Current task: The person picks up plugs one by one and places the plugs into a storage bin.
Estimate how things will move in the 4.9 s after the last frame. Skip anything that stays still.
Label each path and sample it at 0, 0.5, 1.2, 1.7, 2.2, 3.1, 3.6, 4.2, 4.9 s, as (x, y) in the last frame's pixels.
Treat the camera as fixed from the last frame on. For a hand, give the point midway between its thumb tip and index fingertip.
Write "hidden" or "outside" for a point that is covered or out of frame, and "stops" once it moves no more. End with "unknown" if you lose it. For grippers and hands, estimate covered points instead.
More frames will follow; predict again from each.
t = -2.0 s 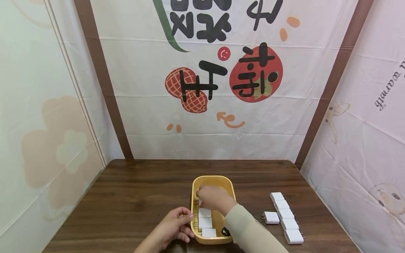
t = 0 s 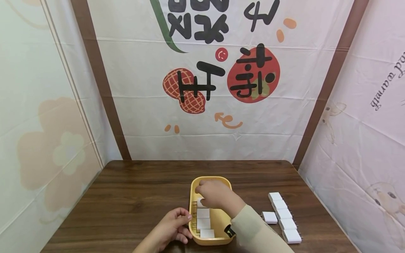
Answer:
right hand: (192, 197) (195, 198) (200, 200) (205, 202) (212, 202) (225, 205) (232, 207) (241, 211) (249, 214)

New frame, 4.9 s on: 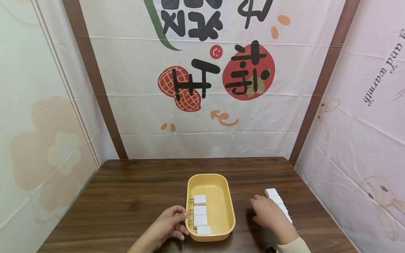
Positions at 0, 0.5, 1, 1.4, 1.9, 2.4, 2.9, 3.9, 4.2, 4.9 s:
white plug: hidden hidden (259, 213) (259, 213) (258, 211) (255, 209) (253, 206) (246, 198) (243, 196) (231, 190)
right hand: (245, 211) (249, 211) (253, 210) (253, 210) (253, 209) (250, 208) (247, 206) (237, 198) (235, 196) (222, 190)

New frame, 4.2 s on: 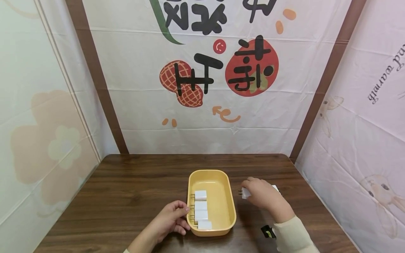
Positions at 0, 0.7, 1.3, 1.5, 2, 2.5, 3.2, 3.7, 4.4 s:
white plug: (245, 193) (233, 186) (226, 184) (223, 181) (216, 180) (211, 180) (205, 181) (202, 181) (199, 182)
right hand: (236, 193) (223, 186) (217, 183) (213, 181) (206, 180) (201, 181) (196, 181) (193, 180) (191, 181)

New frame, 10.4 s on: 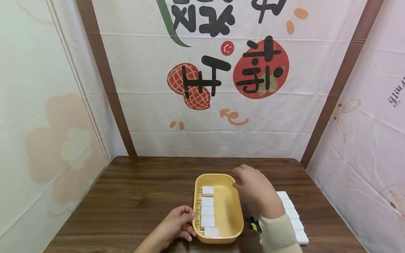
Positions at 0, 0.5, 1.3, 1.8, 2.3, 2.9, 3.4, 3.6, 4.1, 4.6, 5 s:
right hand: (224, 178) (242, 177) (261, 182) (264, 188) (264, 191) (268, 193) (269, 193) (270, 192) stops

